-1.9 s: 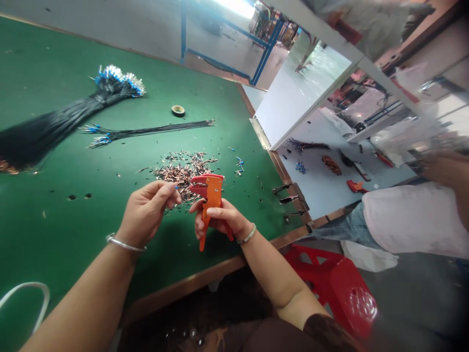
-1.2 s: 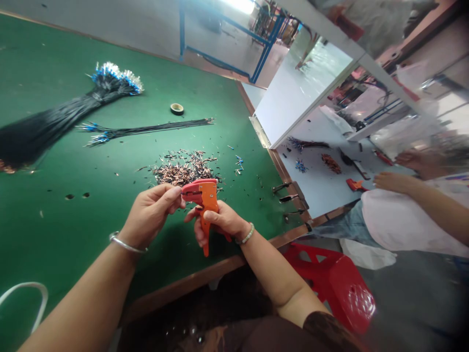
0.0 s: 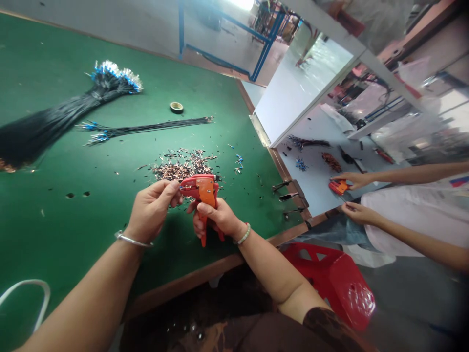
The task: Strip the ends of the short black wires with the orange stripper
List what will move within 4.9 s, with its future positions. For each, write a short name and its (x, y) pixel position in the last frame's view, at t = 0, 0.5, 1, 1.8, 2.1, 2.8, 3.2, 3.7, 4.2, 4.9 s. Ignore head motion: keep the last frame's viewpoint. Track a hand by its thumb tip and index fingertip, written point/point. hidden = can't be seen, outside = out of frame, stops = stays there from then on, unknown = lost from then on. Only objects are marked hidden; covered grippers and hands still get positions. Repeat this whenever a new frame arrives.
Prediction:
orange wire stripper: (204, 195) (206, 196) (199, 208) (197, 224) (197, 224) (213, 196) (187, 176) (192, 178) (189, 182) (189, 186)
short wire stub with blue terminal: (180, 187) (179, 183) (158, 177) (181, 188) (172, 181) (167, 179) (164, 179) (176, 185) (180, 186) (182, 188)
left hand: (179, 185)/(179, 196) (176, 184)/(177, 198) (157, 176)/(156, 191) (180, 185)/(177, 201) (171, 179)/(171, 191) (166, 178)/(167, 182) (164, 179)/(166, 181) (175, 187)/(175, 186) (177, 190)/(179, 190) (180, 193)/(181, 196)
right hand: (199, 206)/(190, 213) (200, 211)/(187, 212) (197, 225)/(199, 212) (218, 176)/(217, 192) (206, 182)/(204, 176) (223, 216)/(225, 199) (195, 200)/(185, 194) (202, 200)/(186, 195) (198, 207)/(186, 196) (197, 213)/(192, 201)

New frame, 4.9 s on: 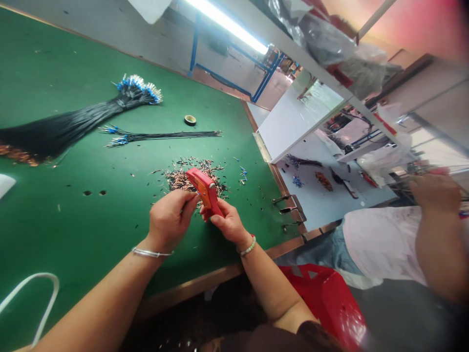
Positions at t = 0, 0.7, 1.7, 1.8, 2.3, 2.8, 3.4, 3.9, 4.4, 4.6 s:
orange wire stripper: (207, 193) (206, 190) (286, 196) (285, 194) (269, 195) (247, 191) (242, 191) stops
single black wire with blue terminal: hidden hidden hidden hidden hidden hidden hidden (171, 133) (168, 169) (168, 172)
left hand: (198, 198)/(197, 202) (199, 197)/(197, 200) (231, 173)/(229, 156) (214, 172)/(208, 155) (162, 200)/(157, 184) (143, 139)/(146, 140) (142, 140)/(143, 145) (145, 172)/(147, 168) (131, 189)/(128, 188) (137, 191)/(125, 199)
right hand: (212, 218)/(204, 207) (210, 211)/(209, 211) (266, 196)/(268, 191) (265, 195)/(268, 189) (246, 202)/(251, 192) (230, 202)/(233, 192) (225, 203)/(228, 192) (225, 202)/(228, 191) unknown

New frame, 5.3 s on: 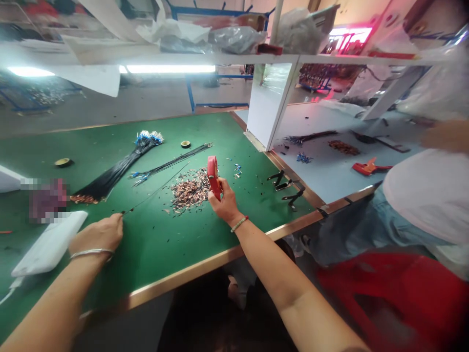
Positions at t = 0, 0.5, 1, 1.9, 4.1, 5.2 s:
orange wire stripper: (213, 179) (212, 178) (208, 179) (215, 177) (190, 224) (189, 232)
single black wire with blue terminal: (150, 195) (142, 203) (160, 189) (143, 231) (118, 247) (124, 250)
smartphone in pink case: (48, 200) (48, 200) (48, 200) (48, 200) (26, 181) (34, 190)
left hand: (122, 218)/(122, 220) (106, 234)/(103, 242) (153, 192)/(148, 192) (192, 194)/(194, 192) (58, 186)/outside (78, 194)/outside
right hand: (211, 194)/(212, 184) (210, 194)/(212, 184) (209, 195)/(211, 184) (211, 193)/(212, 183) (195, 219)/(184, 217) (192, 222)/(183, 221)

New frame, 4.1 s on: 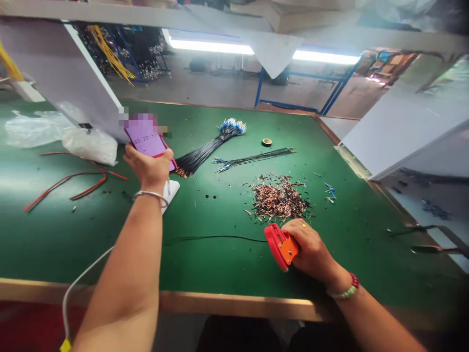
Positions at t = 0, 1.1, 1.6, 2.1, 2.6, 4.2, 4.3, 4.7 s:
orange wire stripper: (284, 247) (283, 258) (282, 258) (283, 260) (281, 259) (277, 246) (280, 237) (339, 215)
single black wire with blue terminal: (205, 237) (204, 238) (203, 237) (203, 238) (202, 237) (216, 238) (220, 238) (244, 243)
smartphone in pink case: (149, 143) (155, 153) (156, 153) (156, 153) (156, 152) hidden hidden (192, 186)
left hand: (169, 155)/(133, 144) (183, 169)/(139, 153) stops
right hand: (287, 242)/(280, 236) (283, 243)/(277, 240) (283, 243)/(277, 240) (283, 245)/(278, 241) (281, 244)/(276, 240) (289, 241)/(283, 236) (291, 241)/(285, 232) (320, 222)/(315, 218)

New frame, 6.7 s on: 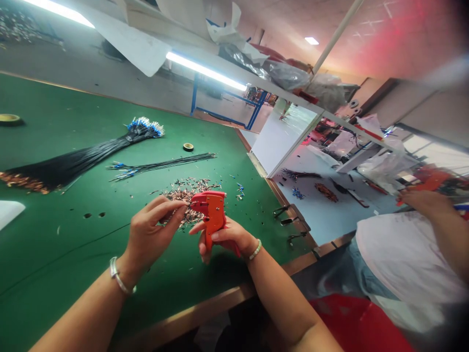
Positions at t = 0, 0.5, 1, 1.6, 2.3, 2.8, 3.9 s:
orange wire stripper: (213, 212) (214, 211) (214, 212) (212, 213) (213, 208) (227, 199) (195, 254)
single black wire with blue terminal: (73, 252) (75, 250) (74, 250) (73, 250) (79, 250) (73, 252) (98, 244)
left hand: (184, 210)/(187, 207) (187, 211)/(189, 209) (186, 211)/(187, 209) (186, 211)/(187, 210) (180, 209)/(184, 204) (180, 208)/(182, 208) (198, 222)/(199, 224)
right hand: (213, 239)/(193, 232) (214, 231)/(197, 239) (214, 231)/(198, 239) (214, 232)/(198, 241) (216, 220)/(207, 231) (221, 218)/(212, 218) (207, 218)/(209, 214)

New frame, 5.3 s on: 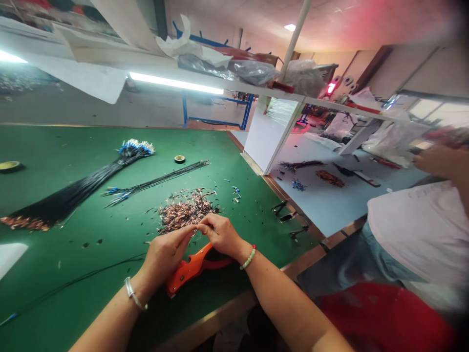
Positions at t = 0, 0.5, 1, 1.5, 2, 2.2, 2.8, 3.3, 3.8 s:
single black wire with blue terminal: (92, 273) (92, 275) (96, 274) (96, 274) (95, 273) (102, 268) (110, 267) (81, 276) (70, 282)
left hand: (192, 236)/(198, 228) (191, 236)/(198, 226) (194, 234)/(199, 227) (193, 234)/(198, 228) (190, 235)/(196, 229) (192, 233)/(197, 229) (195, 232)/(199, 231) (183, 227)/(183, 225) (175, 225)/(176, 220)
right hand: (197, 227)/(201, 233) (199, 224)/(203, 231) (202, 220)/(204, 227) (204, 218)/(205, 225) (202, 220)/(205, 231) (200, 222)/(204, 231) (212, 211)/(216, 220) (212, 212)/(212, 201) (203, 274)/(203, 250)

